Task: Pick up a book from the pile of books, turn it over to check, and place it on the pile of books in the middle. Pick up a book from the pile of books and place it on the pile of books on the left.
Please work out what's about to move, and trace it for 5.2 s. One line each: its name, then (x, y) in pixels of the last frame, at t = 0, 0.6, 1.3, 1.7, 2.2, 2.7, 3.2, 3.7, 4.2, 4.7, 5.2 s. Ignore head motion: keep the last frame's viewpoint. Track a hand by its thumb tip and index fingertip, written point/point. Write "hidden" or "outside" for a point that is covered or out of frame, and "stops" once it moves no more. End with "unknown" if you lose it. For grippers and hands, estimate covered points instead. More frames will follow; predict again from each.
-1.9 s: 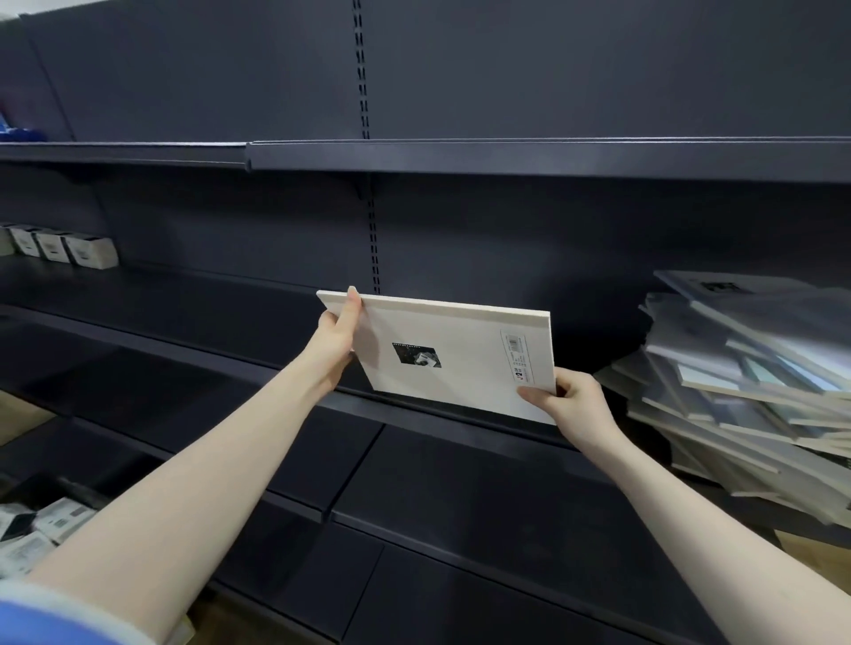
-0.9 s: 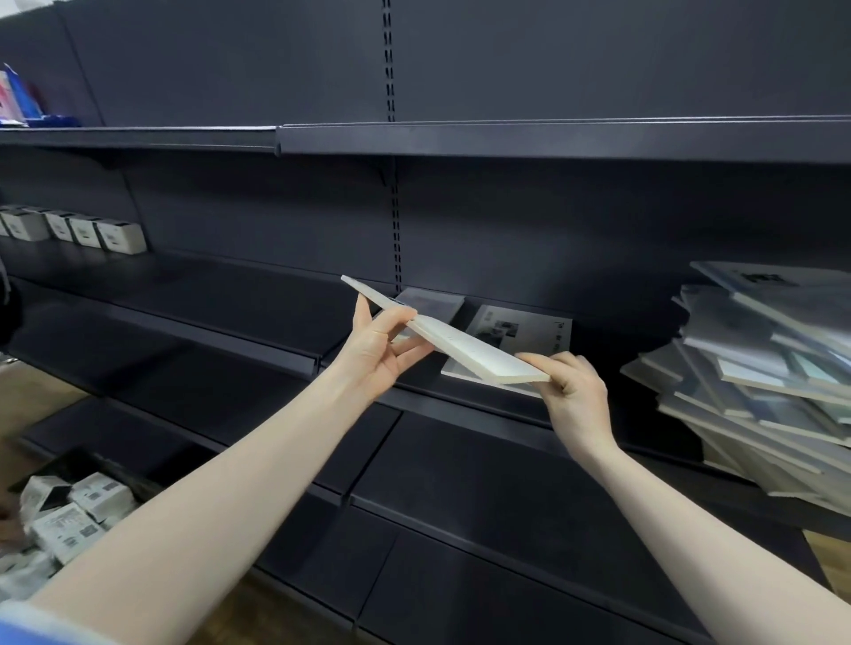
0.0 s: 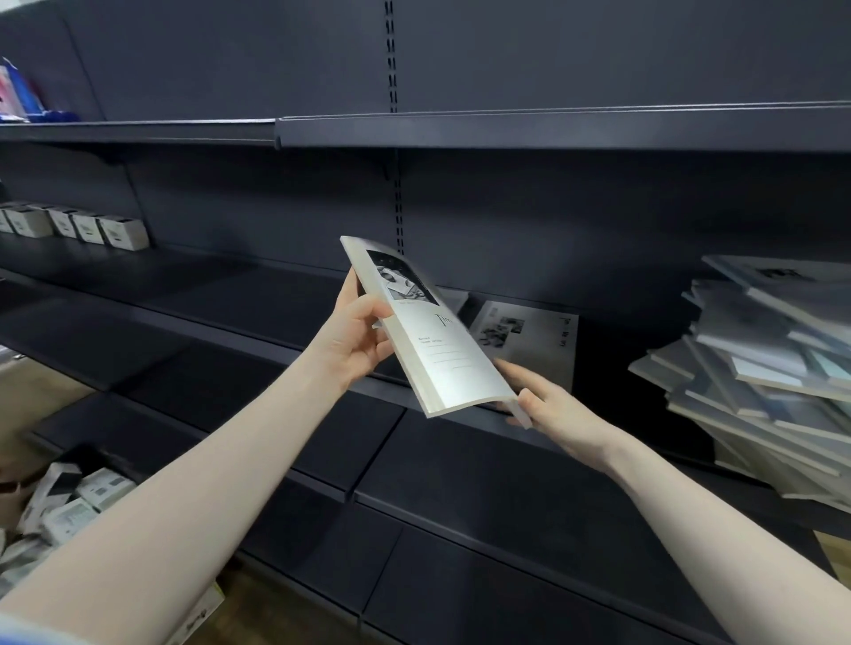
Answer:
cream Time Memory book: (432, 332) (455, 354) (515, 376) (529, 360) (518, 348) (518, 343) (522, 351) stops
small book with blue picture cover: (814, 306) (814, 306) (814, 306) (814, 306) (814, 306) (814, 306) (814, 306) (814, 306) (814, 306) (842, 322) (815, 336)
left hand: (393, 317)/(395, 260) (393, 336)/(411, 285) (469, 355)/(465, 319) (486, 331)/(484, 316) (479, 321)/(485, 314) (488, 331)/(480, 322) (464, 354)/(448, 308) (496, 333)/(467, 292) (747, 303)/(674, 268) outside/(760, 273) (843, 323)/(798, 328)
right hand: (509, 395)/(490, 359) (500, 380)/(507, 369) (563, 389)/(558, 372) (578, 368)/(571, 363) (562, 347)/(576, 362) (554, 346)/(576, 342) (532, 355)/(555, 337) (619, 322)/(657, 302) outside outside outside

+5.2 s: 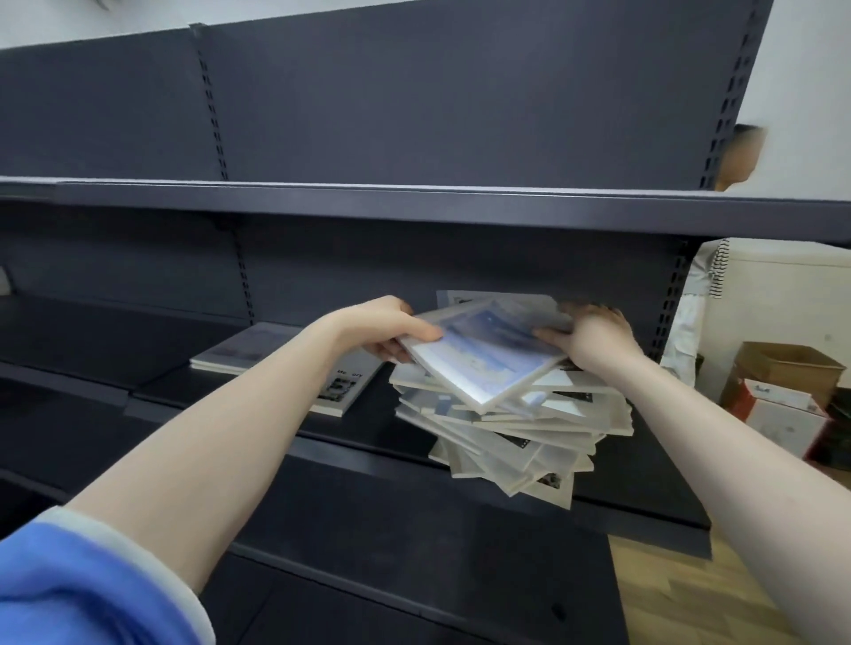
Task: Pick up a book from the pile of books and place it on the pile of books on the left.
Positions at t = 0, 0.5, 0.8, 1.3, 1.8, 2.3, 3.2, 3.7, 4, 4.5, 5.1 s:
small book with blue picture cover: (485, 348) (395, 326) (322, 304) (266, 338) (253, 343) stops
left hand: (441, 335)/(418, 340) (328, 319)/(327, 326) (254, 312)/(265, 323) (212, 353)/(202, 355) (214, 357)/(210, 353) (219, 350)/(203, 347) (229, 348)/(231, 343) (228, 349)/(230, 344) (224, 346)/(227, 345) (217, 337)/(218, 318) (211, 327)/(210, 309)
right hand: (531, 326)/(558, 305) (435, 303)/(477, 297) (362, 299)/(398, 312) (271, 342)/(304, 327) (263, 343)/(282, 332) (265, 344)/(267, 346) (271, 348)/(268, 353) (272, 346)/(280, 354) (271, 345)/(284, 353) (280, 340)/(305, 338) (301, 324)/(329, 312)

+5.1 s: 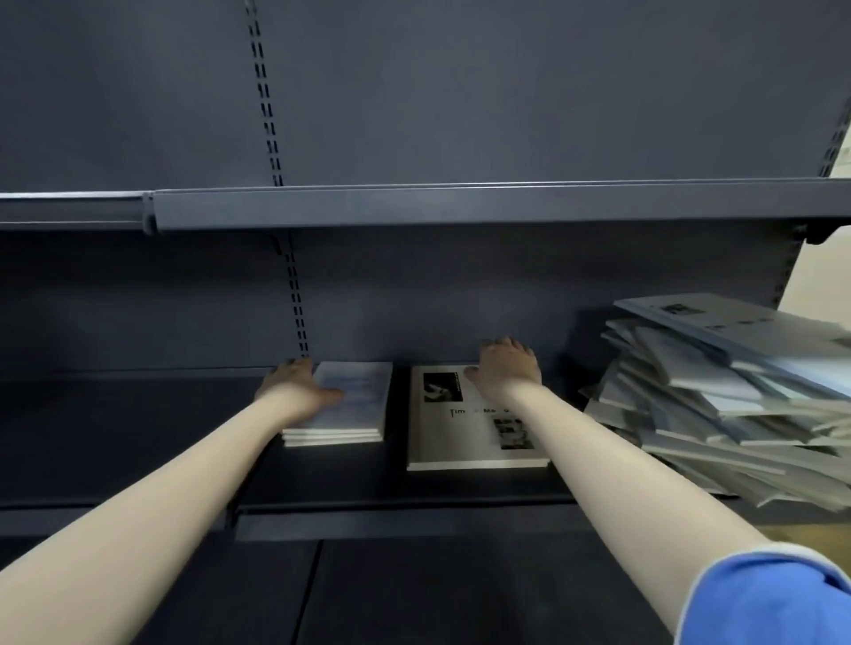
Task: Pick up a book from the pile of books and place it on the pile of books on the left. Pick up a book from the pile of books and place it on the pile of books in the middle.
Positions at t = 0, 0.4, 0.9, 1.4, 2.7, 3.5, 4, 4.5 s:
pale blue Time Memory book: (751, 335) (751, 335) (751, 335) (751, 335) (665, 342) (554, 367) (480, 418) (465, 443)
left hand: (343, 388)/(315, 363) (444, 378)/(411, 366) (545, 373)/(496, 351) (670, 350)/(603, 345) (765, 343)/(709, 330) (589, 375)/(534, 354) (492, 428)/(442, 403) (468, 442)/(436, 423)
right hand: (470, 363)/(485, 342) (557, 331)/(566, 301) (680, 348)/(684, 335) (810, 330)/(815, 326) (797, 338)/(802, 328) (659, 354)/(665, 352) (549, 415)/(562, 407) (509, 436)/(515, 404)

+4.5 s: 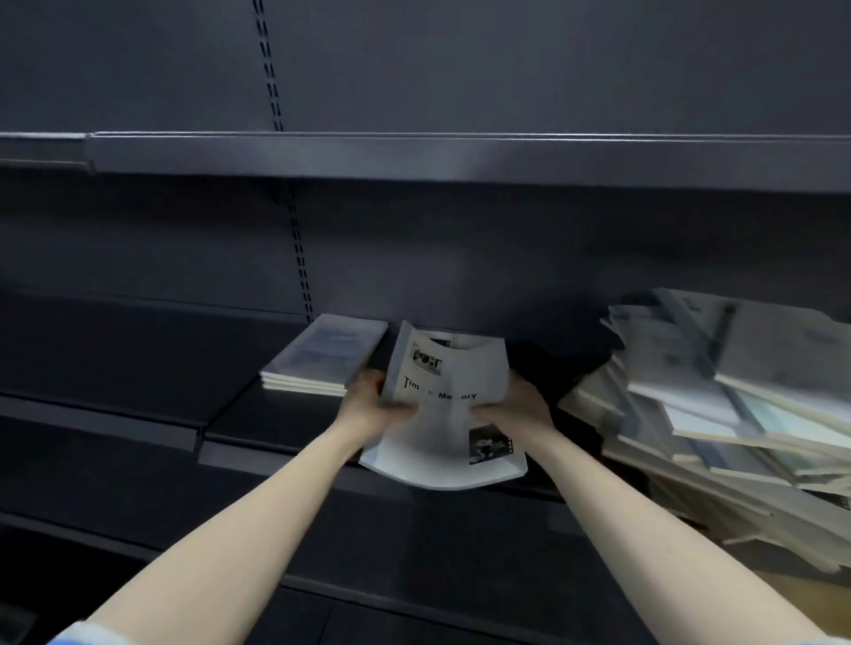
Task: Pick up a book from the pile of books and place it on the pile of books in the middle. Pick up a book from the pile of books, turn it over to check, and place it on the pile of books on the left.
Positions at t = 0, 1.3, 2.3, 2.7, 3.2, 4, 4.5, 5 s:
pale blue Time Memory book: (445, 412) (443, 385) (446, 393) stops
small Weather book with white back: (791, 359) (791, 359) (791, 359) (791, 359) (791, 359) (734, 356) (706, 351) (672, 332)
left hand: (420, 413)/(398, 389) (413, 372)/(398, 363) (395, 395)/(375, 347) (420, 377)/(382, 344) (578, 344)/(507, 330) (794, 369)/(710, 363) (799, 389)/(734, 358) (760, 373)/(694, 346)
right hand: (468, 413)/(488, 382) (469, 378)/(489, 376) (488, 380)/(512, 348) (539, 373)/(568, 340) (749, 350)/(784, 334) outside (836, 357)/(827, 345) (758, 343)/(762, 314)

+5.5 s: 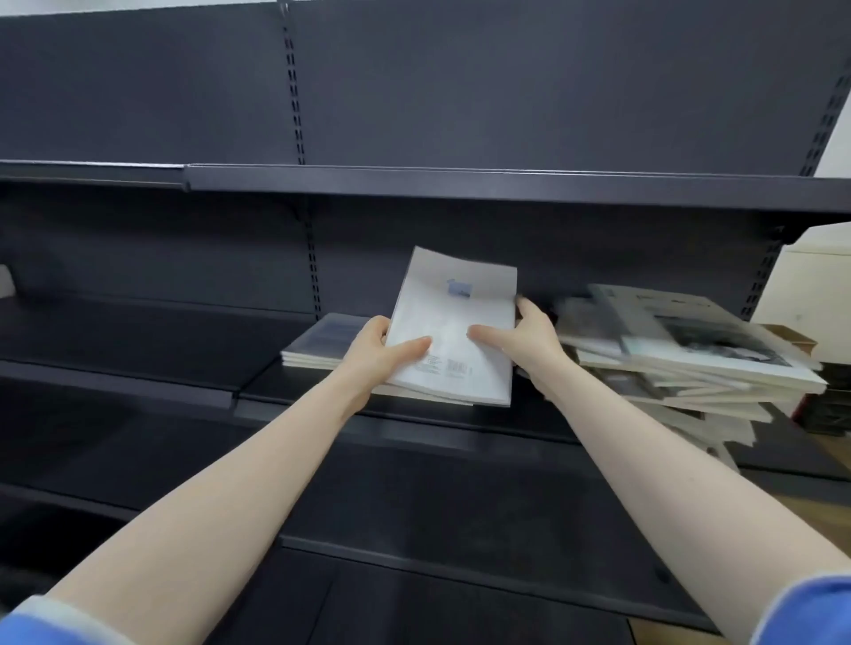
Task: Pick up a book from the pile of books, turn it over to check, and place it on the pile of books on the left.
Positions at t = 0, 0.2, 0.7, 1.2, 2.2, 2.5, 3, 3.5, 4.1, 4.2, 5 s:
small Weather book with white back: (452, 326) (409, 325) (374, 321) (382, 305) (326, 297) (322, 302) (340, 327) (332, 339) (336, 350) (337, 348) (340, 336)
left hand: (436, 340)/(412, 334) (386, 340)/(367, 339) (351, 342)/(329, 334) (372, 321)/(358, 330) (318, 293)/(312, 261) (308, 291)/(303, 259) (307, 298)/(306, 275) (316, 327)/(317, 308) (319, 346)/(321, 324) (323, 341)/(320, 324) (323, 328)/(321, 327)
right hand: (470, 330)/(493, 305) (419, 347)/(440, 321) (381, 348)/(397, 301) (398, 323)/(406, 292) (325, 334)/(328, 293) (316, 331)/(338, 295) (341, 335)/(368, 316) (343, 340)/(355, 333) (345, 350)/(360, 350) (346, 346)/(361, 346) (354, 330)/(377, 328)

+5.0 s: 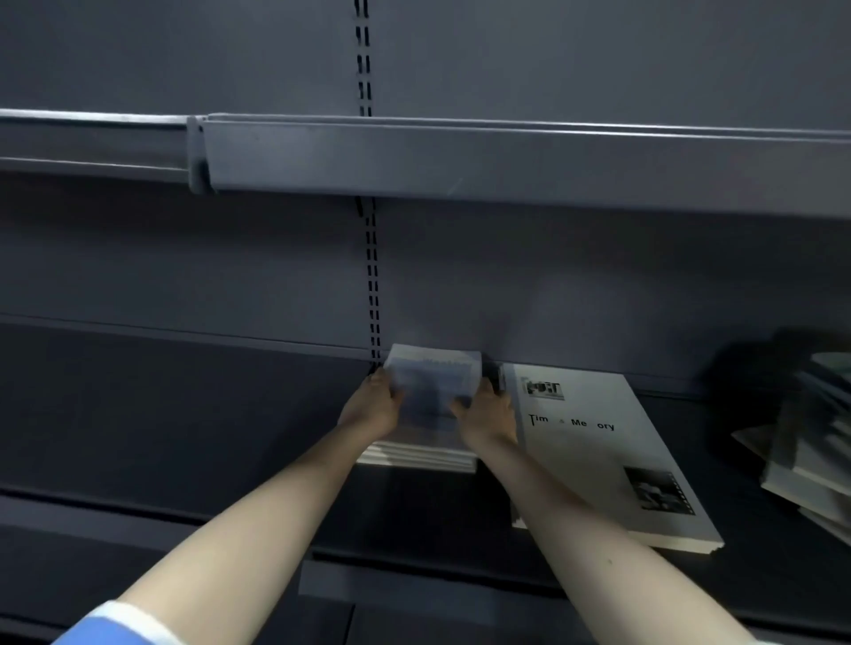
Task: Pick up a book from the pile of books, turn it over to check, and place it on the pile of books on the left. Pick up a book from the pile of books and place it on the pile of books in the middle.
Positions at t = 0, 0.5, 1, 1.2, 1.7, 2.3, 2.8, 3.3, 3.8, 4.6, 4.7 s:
left hand: (402, 387)/(391, 379) (453, 385)/(412, 348) (563, 425)/(499, 362) (612, 442)/(532, 375) (793, 534)/(661, 484) outside outside outside outside outside outside
right hand: (456, 395)/(481, 384) (551, 390)/(572, 360) (699, 424)/(706, 378) (781, 437)/(787, 384) outside outside outside outside outside outside outside

